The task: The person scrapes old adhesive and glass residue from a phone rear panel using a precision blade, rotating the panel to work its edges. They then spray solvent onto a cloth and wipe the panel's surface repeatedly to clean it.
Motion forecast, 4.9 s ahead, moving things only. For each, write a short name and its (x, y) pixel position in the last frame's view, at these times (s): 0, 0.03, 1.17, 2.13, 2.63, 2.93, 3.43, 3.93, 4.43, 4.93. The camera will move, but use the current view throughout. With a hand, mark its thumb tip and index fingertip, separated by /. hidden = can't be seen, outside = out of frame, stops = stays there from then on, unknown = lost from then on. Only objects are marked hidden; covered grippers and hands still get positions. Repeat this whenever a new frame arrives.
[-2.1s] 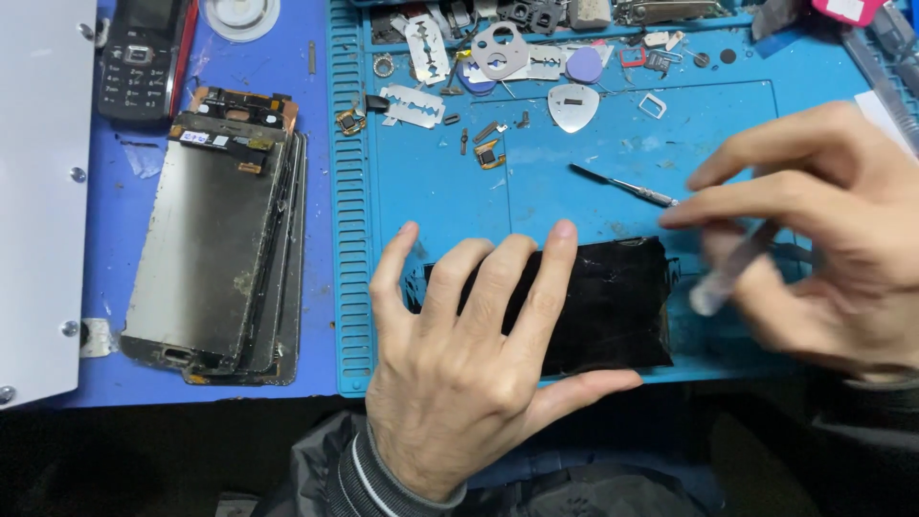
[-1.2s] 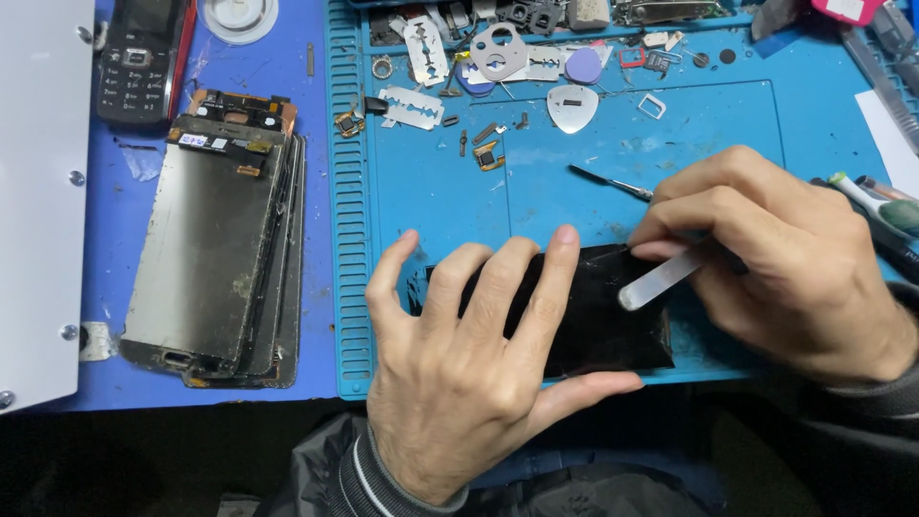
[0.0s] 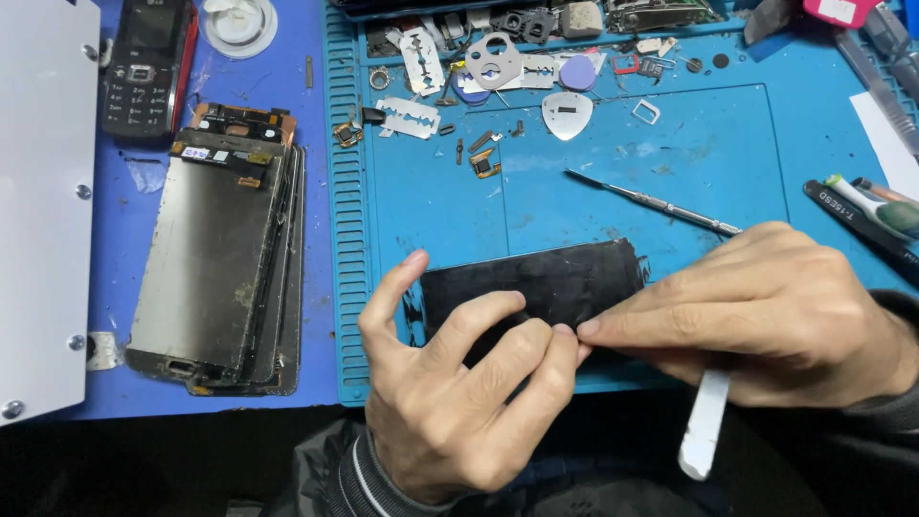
black cracked phone panel: (534, 292) (534, 290) (535, 313) (566, 367) (507, 294) (518, 241) (538, 284) (586, 321) (575, 338) (603, 228)
flat steel scalpel blade: (709, 409) (696, 401) (716, 133) stops
left hand: (569, 327)/(570, 337) (571, 325)/(569, 337) (572, 372)/(582, 324) (564, 393)/(576, 340) (485, 319)/(490, 277) (542, 290)/(552, 239) (567, 327)/(576, 254) (611, 375)/(571, 245) (601, 375)/(573, 297) (494, 354)/(388, 216)
right hand: (655, 371)/(602, 330) (651, 351)/(607, 304) (609, 353)/(606, 339) outside (847, 470)/(844, 499) (826, 477)/(818, 497) outside (837, 411)/(826, 418) (666, 318)/(656, 243) (734, 236)/(717, 184)

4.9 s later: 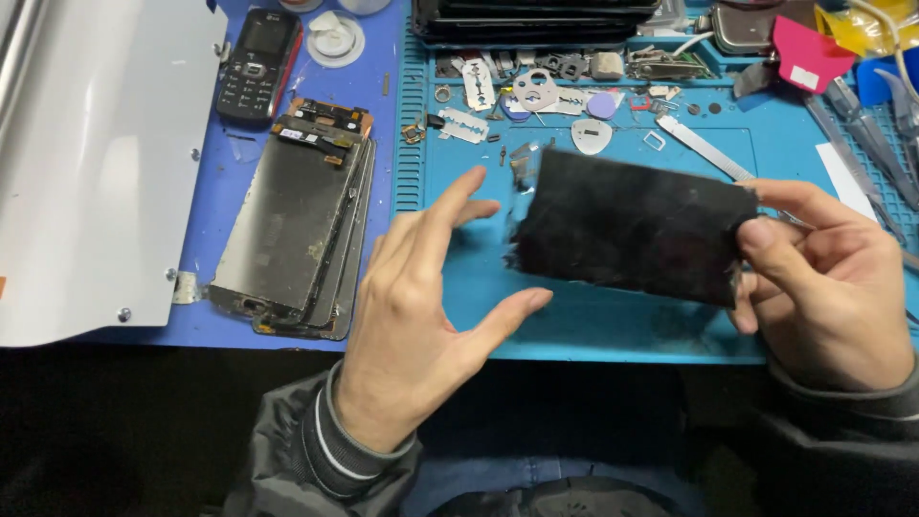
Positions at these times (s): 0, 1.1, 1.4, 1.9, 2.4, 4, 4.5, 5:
black cracked phone panel: (632, 227) (618, 240) (639, 261) (716, 324) (657, 310) (636, 279) (661, 287) (676, 290)
thin double-ended metal spatula: (684, 224) (684, 224) (684, 224) (684, 224) (684, 224) (684, 224) (696, 198) (852, 132)
dirty gray frayed cloth: outside outside outside outside outside hidden (778, 185) outside
left hand: (547, 301)/(481, 173) (526, 301)/(522, 262) (566, 401)/(560, 347) (643, 410)/(632, 327) (587, 356)/(599, 276) (580, 316)/(575, 227) (604, 344)/(586, 221) (606, 342)/(580, 209)
right hand: (743, 233)/(729, 195) (721, 255)/(717, 197) (735, 253)/(747, 167) (719, 284)/(732, 212) (684, 319)/(658, 194) unknown

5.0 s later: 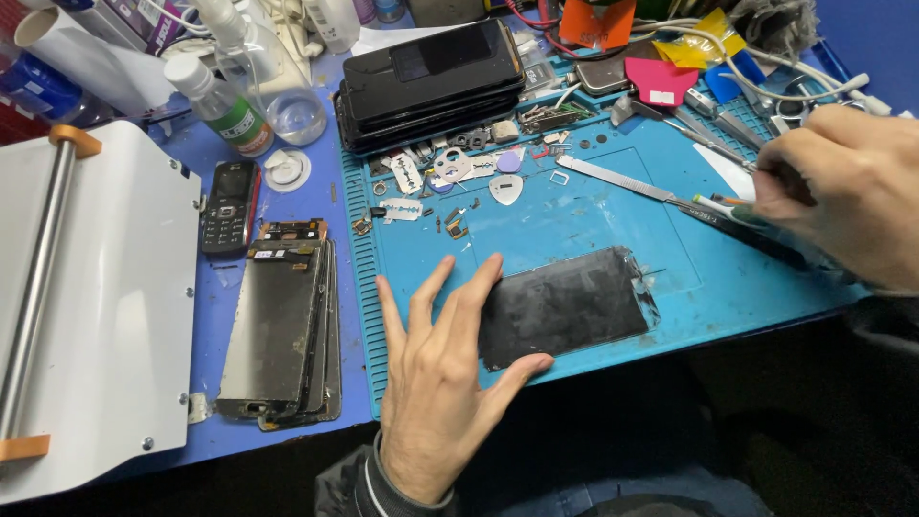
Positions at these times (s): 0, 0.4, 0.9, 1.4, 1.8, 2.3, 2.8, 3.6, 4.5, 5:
black cracked phone panel: (560, 309) (532, 286) stops
thin double-ended metal spatula: (711, 144) (677, 175) stops
dirty gray frayed cloth: (790, 181) (833, 160) (507, 340) (556, 372) (583, 384) (499, 329) (438, 336) (481, 356) (556, 338) (522, 317)
left hand: (552, 366)/(493, 261) (552, 372)/(496, 270) (519, 361)/(468, 250) (569, 449)/(533, 308) (555, 407)/(542, 337) (413, 318)/(419, 303) (382, 314)/(393, 300) (428, 375)/(450, 349) (518, 380)/(445, 261) (491, 343)/(514, 325)
right hand: (763, 182)/(768, 168) (794, 193)/(807, 108) (587, 306)/(562, 274) (627, 344)/(611, 300) (639, 309)/(615, 288) (601, 343)/(580, 291) (596, 348)/(580, 281) (618, 332)/(582, 287) (615, 263)/(597, 317) (594, 324)/(569, 254)

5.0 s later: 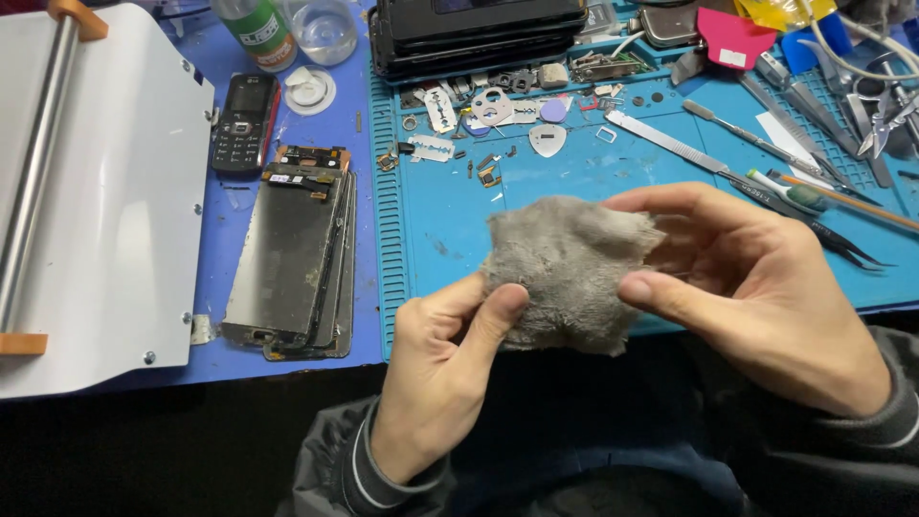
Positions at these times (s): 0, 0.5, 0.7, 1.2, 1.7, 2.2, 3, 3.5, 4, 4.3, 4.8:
dirty gray frayed cloth: (567, 273) (535, 253) (561, 245) (601, 248) (557, 268) (520, 300) (590, 296) (566, 359) (350, 270) (241, 233) (193, 235)
clear plastic spray bottle: (322, 29) (322, 29) (322, 29) (322, 29) (322, 29) (322, 29) (322, 29) (322, 29) (322, 29) outside (403, 253)
left hand: (523, 300)/(545, 285) (522, 304)/(505, 226) (563, 339)/(529, 228) (519, 315)/(487, 216) (513, 307)/(468, 209) (512, 318)/(410, 224) (438, 355)/(397, 225) (579, 391)/(595, 349) (357, 276)/(364, 226) (145, 248)/(239, 171) (117, 258)/(189, 176)
right hand: (630, 293)/(609, 217) (604, 325)/(589, 221) (632, 277)/(622, 224) (674, 272)/(668, 215) (612, 308)/(612, 280) (588, 321)/(570, 202) (638, 332)/(627, 295) (603, 330)/(542, 268) outside outside (238, 247)/(228, 144)

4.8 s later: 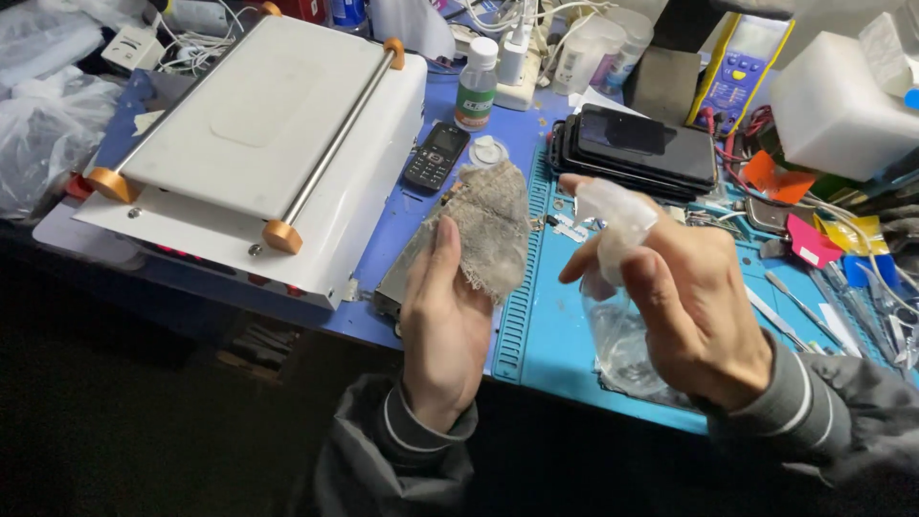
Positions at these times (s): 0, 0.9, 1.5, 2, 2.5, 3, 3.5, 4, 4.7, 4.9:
black cracked phone panel: (639, 381) (639, 381) (639, 381) (639, 381) (639, 381) (726, 353) (713, 357) (719, 355) (707, 356) (707, 355)
dirty gray frayed cloth: (485, 230) (436, 210) (479, 209) (657, 289) (845, 326) (720, 355) (712, 345) (697, 366) (733, 354) (728, 379)
clear plastic spray bottle: (622, 294) (565, 81) (591, 146) stops
left hand: (442, 226)/(495, 194) (378, 218)/(427, 171) (450, 221)/(460, 164) (565, 317)/(545, 236) (672, 385)/(665, 267) (684, 436)/(662, 297) (667, 438)/(658, 300) (672, 430)/(654, 296) (678, 430)/(656, 294) (681, 434)/(652, 300)
right hand: (630, 248)/(567, 188) (612, 17)/outside (565, 75)/(597, 27) (706, 288)/(702, 287) (873, 378)/(876, 335) (706, 482)/(696, 359) (666, 448)/(689, 332) (692, 502)/(682, 372) (694, 461)/(712, 342) (714, 499)/(721, 368)

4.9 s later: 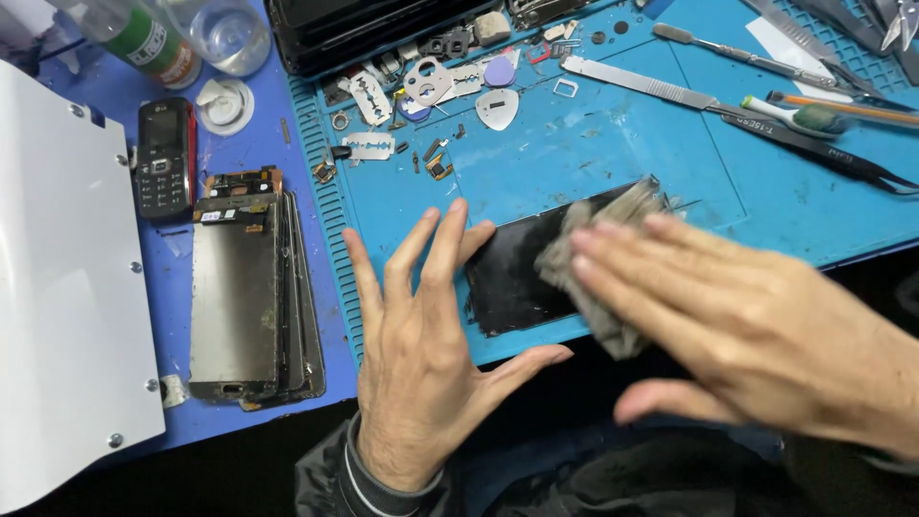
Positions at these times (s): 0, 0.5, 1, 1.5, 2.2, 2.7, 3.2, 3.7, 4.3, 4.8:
black cracked phone panel: (553, 261) (543, 270) (547, 263) (541, 267) (547, 266) (550, 269) (542, 268) (524, 279) (537, 277) (554, 266)
dirty gray frayed cloth: (603, 263) (607, 244) (624, 270) (613, 251) (623, 284) (635, 232) (614, 293) (597, 247) (599, 225) (599, 300)
left hand: (574, 352)/(460, 215) (570, 353)/(457, 215) (571, 359)/(527, 248) (566, 360)/(523, 249) (569, 361)/(526, 251) (564, 361)/(528, 249) (567, 366)/(522, 250) (567, 366)/(508, 242) (572, 362)/(492, 225) (565, 369)/(484, 224)
right hand: (624, 426)/(588, 255) (604, 405)/(588, 239) (637, 422)/(618, 253) (589, 409)/(591, 239) (600, 462)/(603, 274) (582, 375)/(616, 202) (605, 452)/(600, 279) (573, 413)/(575, 230) (568, 376)/(572, 201) (604, 486)/(581, 289)

